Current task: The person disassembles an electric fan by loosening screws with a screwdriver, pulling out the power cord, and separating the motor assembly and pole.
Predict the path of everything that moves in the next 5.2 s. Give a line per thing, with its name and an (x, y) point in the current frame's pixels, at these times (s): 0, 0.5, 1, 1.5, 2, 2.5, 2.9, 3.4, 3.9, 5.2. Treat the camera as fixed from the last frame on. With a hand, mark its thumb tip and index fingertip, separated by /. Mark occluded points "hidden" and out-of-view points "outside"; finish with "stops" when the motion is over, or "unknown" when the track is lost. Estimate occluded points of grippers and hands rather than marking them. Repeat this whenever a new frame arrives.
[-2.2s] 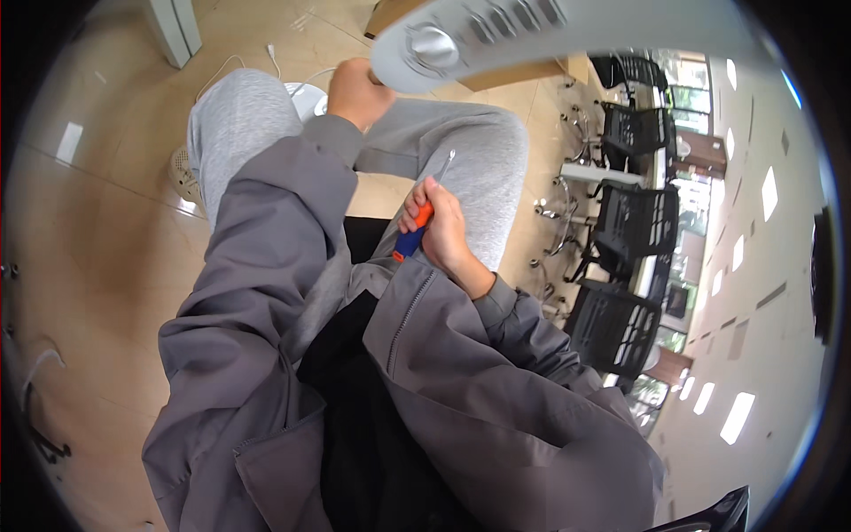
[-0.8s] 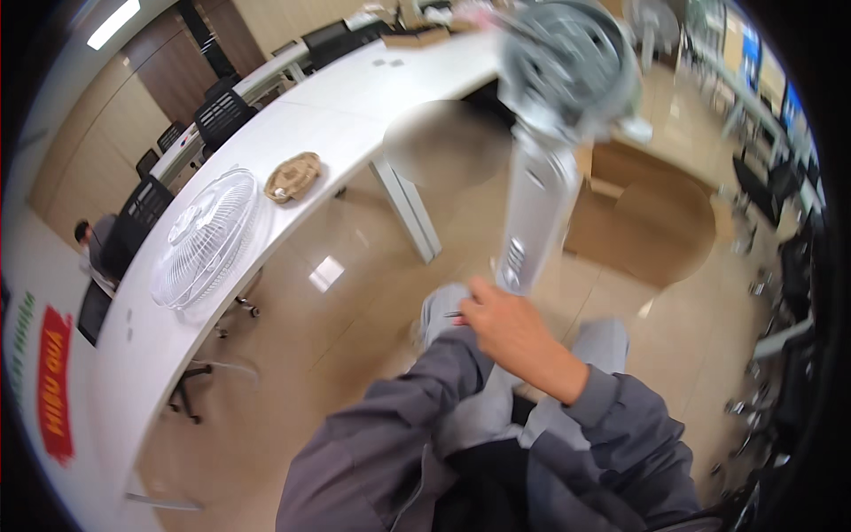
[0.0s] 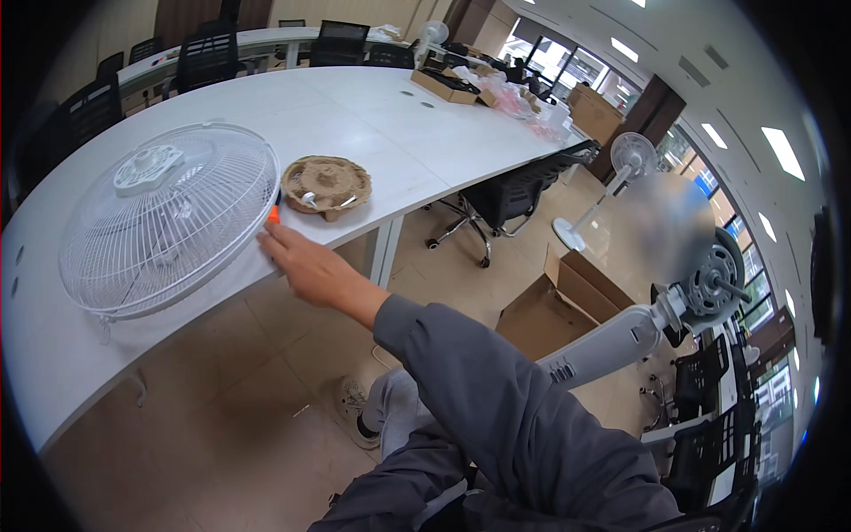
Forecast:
white fan motor and control column: (636, 332) (582, 301) (465, 243) (526, 361) (609, 353) (575, 395) (490, 434) (527, 409) (552, 384) (517, 389)
left hand: (506, 348)/(505, 335) (503, 390)/(505, 379) (482, 378)/(471, 387) (458, 416)/(441, 395) (522, 421)/(488, 364) (496, 437)/(482, 383) (465, 442)/(456, 395) (546, 413)/(525, 368) (555, 407)/(538, 365) (474, 432)/(466, 391)
right hand: (290, 269)/(267, 240) (516, 463)/(506, 456) (504, 402)/(495, 358) (516, 420)/(503, 396) (525, 410)/(519, 395) (503, 419)/(496, 403) (478, 422)/(471, 411) (472, 416)/(467, 409) (538, 404)/(527, 389) (545, 407)/(528, 404)

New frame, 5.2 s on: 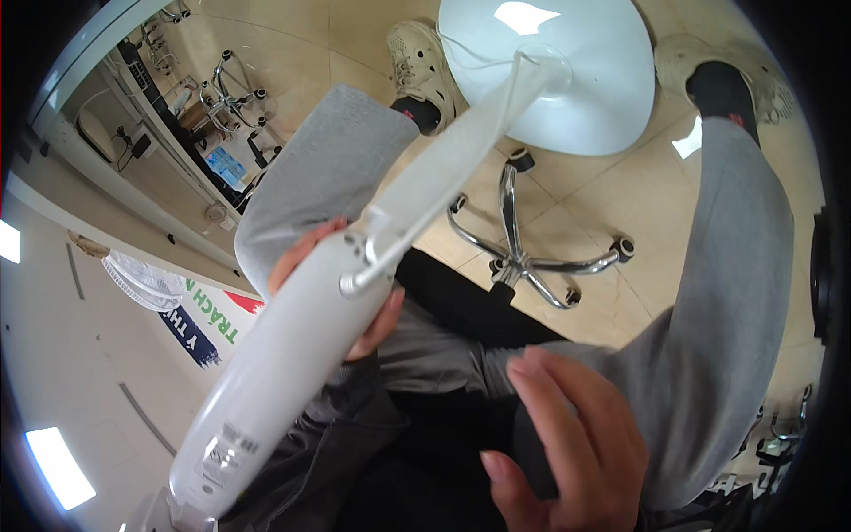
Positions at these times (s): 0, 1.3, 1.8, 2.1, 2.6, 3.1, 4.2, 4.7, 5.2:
white fan motor and control column: (246, 406) (171, 290) (167, 292) (156, 297) (148, 309) (143, 320) (145, 328) (147, 322) (152, 314)
small white locking knob: (371, 250) (385, 198) (378, 197) (387, 185) (383, 174) (385, 218) (368, 177) (391, 183) (390, 208)
left hand: (394, 292)/(311, 239) (347, 262)/(289, 212) (342, 253)/(285, 207) (340, 249)/(282, 202) (331, 250)/(276, 210) (330, 256)/(274, 213) (326, 254)/(270, 215) (333, 253)/(283, 215) (339, 251)/(288, 216)
right hand: (482, 460)/(523, 372) (388, 151)/(397, 143) (381, 146)/(397, 136) (381, 136)/(389, 123) (406, 140)/(391, 127) (410, 162)/(395, 152) (375, 149)/(372, 125) (382, 168)/(385, 130) (361, 159)/(388, 145)

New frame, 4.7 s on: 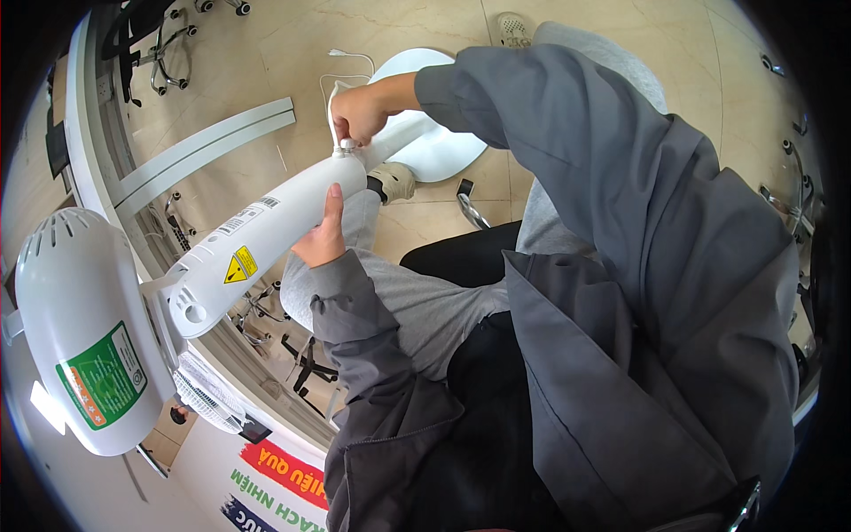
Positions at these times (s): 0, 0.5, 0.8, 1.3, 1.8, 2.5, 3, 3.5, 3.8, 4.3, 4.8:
white fan motor and control column: (213, 279) (218, 277) (218, 283) (218, 282) (215, 283) (214, 285) (214, 285) (216, 284) (220, 284) (257, 257) (279, 221)
small white locking knob: (347, 144) (350, 147) (347, 147) (348, 149) (346, 151) (345, 152) (346, 153) (346, 152) (346, 148) (362, 144) (371, 139)
left hand: (334, 185)/(306, 183) (337, 186)/(309, 182) (333, 189)/(306, 185) (333, 189)/(306, 185) (332, 189)/(307, 185) (331, 189)/(307, 186) (331, 188)/(305, 185) (330, 189)/(305, 185) (332, 186)/(308, 184) (353, 183)/(323, 171) (360, 177)/(333, 168)
right hand: (349, 160)/(345, 153) (335, 152)/(348, 153) (344, 150)/(347, 150) (346, 158)/(348, 152) (341, 160)/(339, 155) (334, 156)/(340, 154) (341, 156)/(344, 154) (351, 157)/(342, 157) (354, 155)/(350, 154) (342, 145)/(354, 150) (358, 142)/(364, 142)

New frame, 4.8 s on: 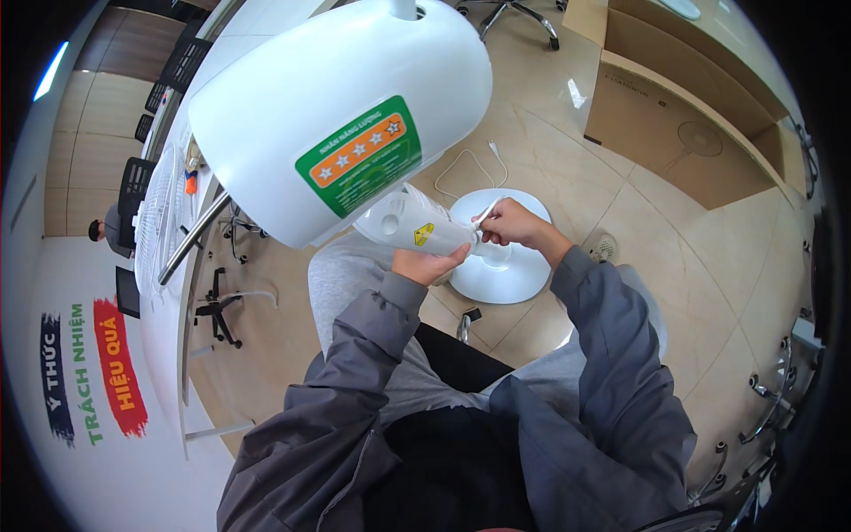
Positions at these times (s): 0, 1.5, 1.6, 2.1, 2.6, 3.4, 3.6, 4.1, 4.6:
white fan motor and control column: (386, 213) (383, 216) (382, 215) (380, 217) (379, 216) (376, 218) (375, 219) (373, 219) (368, 220)

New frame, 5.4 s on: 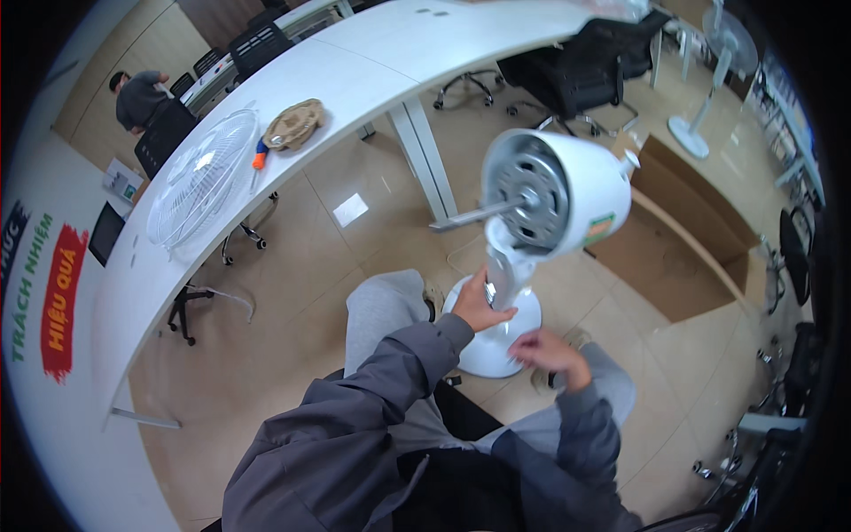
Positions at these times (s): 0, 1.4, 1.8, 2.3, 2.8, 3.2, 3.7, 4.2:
white fan motor and control column: (516, 246) (610, 274) (575, 258) (634, 323) (650, 396) (645, 415) (617, 408) (599, 372)
left hand: (515, 308)/(501, 271) (554, 309)/(548, 284) (529, 310)/(520, 278) (555, 359)/(554, 320) (537, 397)/(541, 365) (520, 413)/(540, 361) (522, 399)/(531, 373) (525, 393)/(542, 354)
right hand: (510, 353)/(510, 356) (328, 261)/(331, 256) (552, 321)/(569, 315) (580, 326)/(603, 301) (634, 390)/(657, 371) (645, 412)/(659, 390) (613, 400)/(620, 381) (556, 359)/(567, 347)

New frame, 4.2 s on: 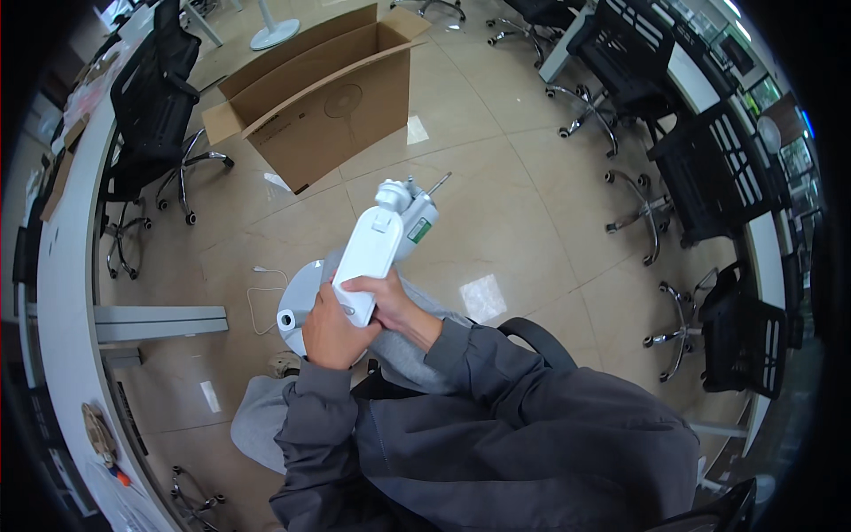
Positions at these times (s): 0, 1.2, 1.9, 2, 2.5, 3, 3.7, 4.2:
white fan motor and control column: (380, 237) (338, 310) (348, 327) (350, 330) (378, 327) (384, 317) (389, 321) (390, 326)
left hand: (376, 322)/(342, 293) (351, 389)/(321, 353) (346, 398)/(316, 360) (348, 396)/(325, 361) (356, 385)/(335, 357) (365, 382)/(347, 348) (366, 383)/(349, 345) (362, 378)/(344, 349)
right hand: (345, 284)/(341, 267) (380, 283)/(369, 222) (396, 318)/(383, 233) (401, 317)/(394, 234) (430, 319)/(430, 235) (433, 319)/(447, 232) (442, 333)/(448, 234) (444, 331)/(450, 232)

